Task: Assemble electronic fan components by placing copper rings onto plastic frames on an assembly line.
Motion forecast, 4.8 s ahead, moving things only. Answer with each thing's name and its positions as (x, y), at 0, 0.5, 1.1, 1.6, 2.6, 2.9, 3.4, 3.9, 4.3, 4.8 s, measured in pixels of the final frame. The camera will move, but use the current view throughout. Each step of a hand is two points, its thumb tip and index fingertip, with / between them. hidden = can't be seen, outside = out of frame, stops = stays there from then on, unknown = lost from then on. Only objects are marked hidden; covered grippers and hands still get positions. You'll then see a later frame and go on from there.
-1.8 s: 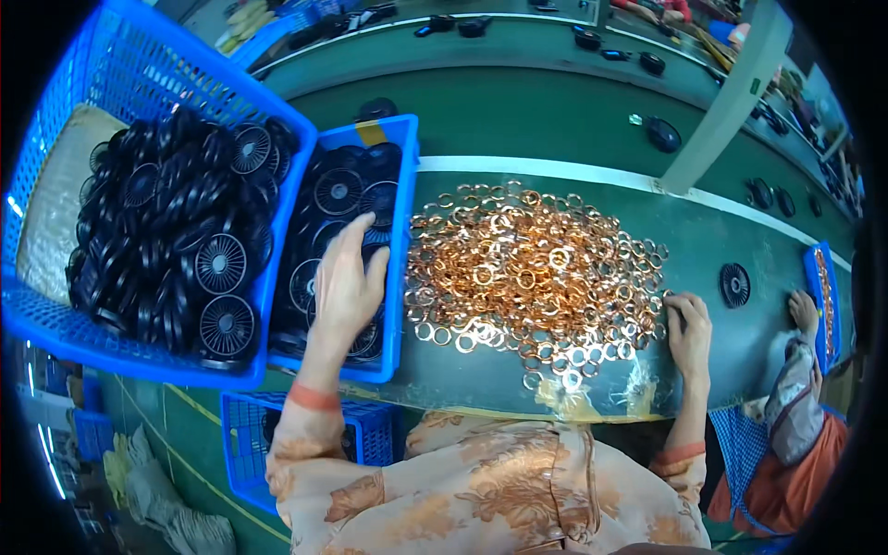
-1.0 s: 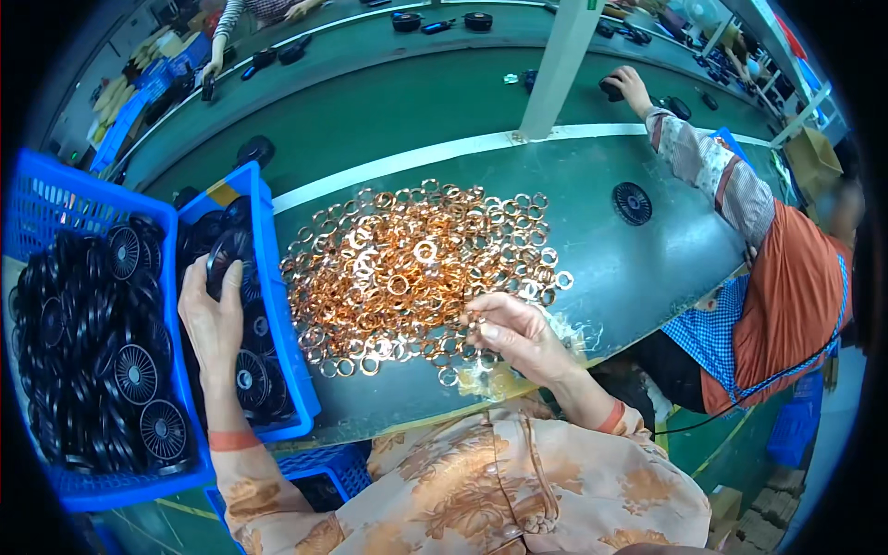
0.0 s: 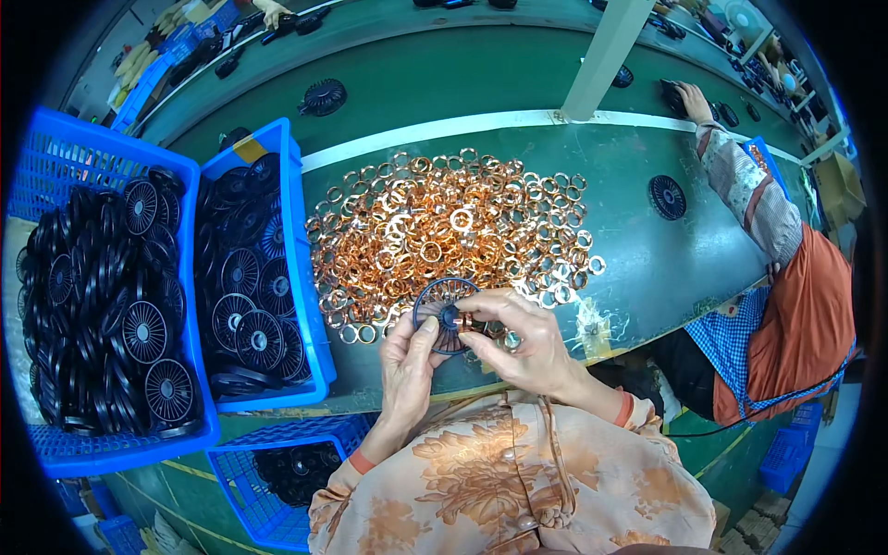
black round fan grille: (447, 316) (459, 325) (489, 348) (634, 231) (656, 211) (656, 211) (656, 211) hidden hidden hidden
copper ring: (462, 321) (458, 326) (494, 350) hidden hidden hidden hidden hidden hidden hidden
black round fan grille: hidden hidden hidden hidden (277, 238) (277, 244) (437, 299) (443, 305) (461, 293) (451, 300)
copper ring: hidden hidden hidden hidden hidden (557, 284) (478, 314) (452, 309) (466, 302) (453, 311)
left hand: (427, 319)/(443, 308) (444, 325)/(456, 318) (489, 351)/(492, 337) (486, 334)/(467, 284) (307, 301)/(296, 264) (275, 283)/(267, 267) (409, 305)/(419, 288) (419, 310)/(430, 296) (459, 315)/(450, 296) (446, 318)/(434, 311)
right hand: (467, 338)/(463, 309) (470, 340)/(465, 316) (494, 356)/(487, 318) (631, 244)/(639, 231) (612, 255)/(609, 255) (555, 278)/(550, 262) (487, 314)/(476, 292) (461, 325)/(455, 297) (472, 310)/(467, 290) (463, 311)/(447, 299)

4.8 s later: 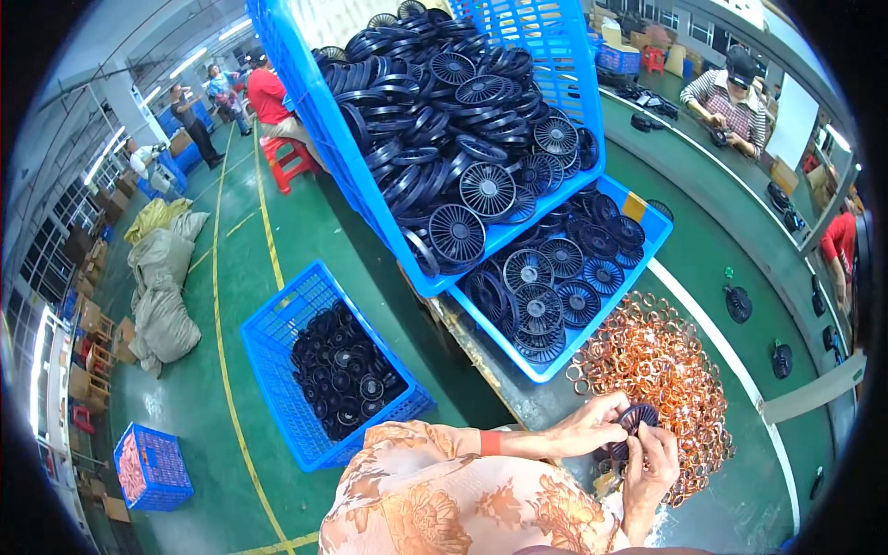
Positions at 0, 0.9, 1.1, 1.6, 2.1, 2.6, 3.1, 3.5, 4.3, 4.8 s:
black round fan grille: (635, 429) (635, 459) (636, 464) (643, 446) (644, 444) (643, 462) (641, 467) (733, 523) (752, 525) (752, 525)
copper ring: (634, 434) (640, 461) (642, 465) (644, 465) (645, 464) (647, 463) hidden hidden hidden hidden
left hand: (628, 433)/(625, 423) (637, 461)/(633, 446) (637, 470)/(635, 450) (642, 454)/(644, 437) (645, 438)/(644, 432) (648, 462)/(646, 448) (634, 473)/(646, 458) (622, 445)/(644, 410) (586, 275)/(592, 248) (614, 267)/(608, 256)
right hand: (635, 441)/(644, 425) (649, 457)/(653, 445) (645, 464)/(651, 454) (654, 462)/(672, 442) (643, 456)/(655, 439) (638, 466)/(666, 443) (638, 470)/(639, 459) (727, 522)/(738, 521) (731, 472)/(729, 474) (696, 479)/(699, 471)

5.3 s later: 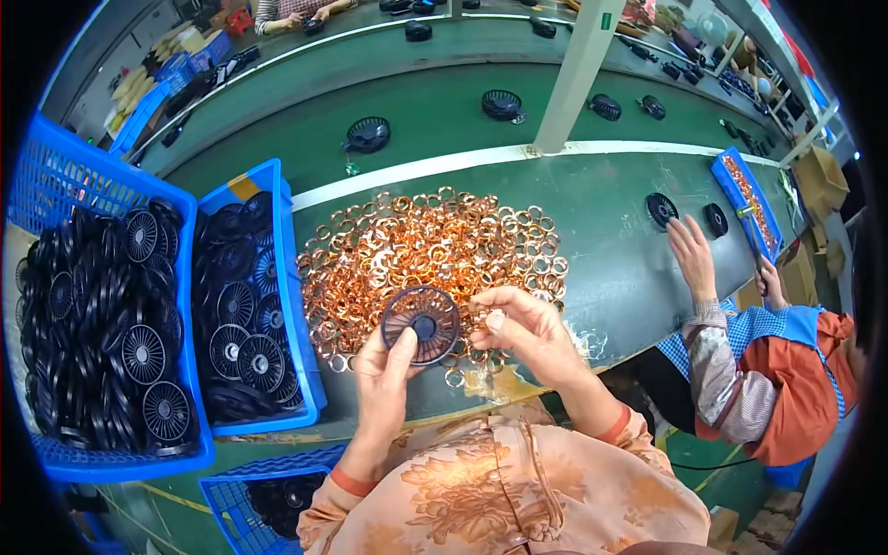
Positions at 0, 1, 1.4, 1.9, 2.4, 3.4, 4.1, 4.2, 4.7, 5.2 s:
black round fan grille: (420, 325) (438, 347) (458, 361) (501, 333) (638, 216) (638, 216) hidden hidden hidden hidden
copper ring: (480, 316) (440, 350) (469, 346) (502, 340) hidden hidden hidden hidden hidden hidden
black round fan grille: hidden hidden hidden hidden hidden hidden (257, 285) (276, 286) (422, 329) (417, 338)
copper ring: hidden hidden hidden hidden hidden (554, 263) (494, 291) (492, 292) (496, 313) (465, 319)
left hand: (410, 334)/(414, 315) (426, 345)/(436, 338) (436, 352)/(447, 350) (492, 353)/(480, 318) (403, 345)/(378, 307) (275, 300)/(247, 281) (269, 291)/(248, 290) (291, 290)/(271, 292) (420, 326)/(410, 313) (408, 338)/(397, 313)
right hand: (487, 320)/(476, 303) (452, 360)/(447, 339) (459, 381)/(453, 363) (510, 335)/(506, 312) (596, 226)/(593, 201) (563, 270)/(559, 245) (509, 293)/(498, 270) (506, 294)/(496, 272) (505, 313)/(496, 298) (473, 331)/(465, 307)

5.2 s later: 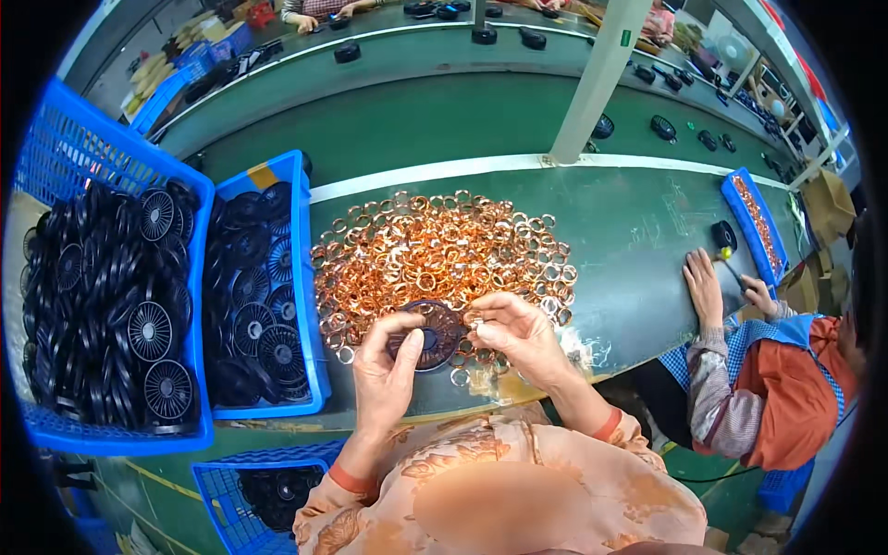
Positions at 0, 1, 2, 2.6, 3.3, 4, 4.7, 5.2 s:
black round fan grille: (425, 334) (456, 320) (449, 309) (443, 325) (460, 328) (477, 353) (552, 283) (653, 232)
copper ring: (472, 319) (475, 333) (496, 321) (469, 336) (465, 332) (467, 352) hidden hidden
left hand: (416, 334)/(406, 310) (465, 350)/(465, 334) (442, 327)/(447, 313) (424, 330)/(432, 312) (445, 341)/(448, 316) (458, 356)/(455, 340) (482, 362)/(452, 300) (387, 340)/(360, 303)
right hand: (479, 331)/(473, 307) (478, 346)/(475, 318) (503, 329)/(500, 303) (475, 351)/(473, 318) (467, 343)/(470, 321) (466, 367)/(466, 331) (551, 296)/(550, 282) (566, 235)/(563, 221)

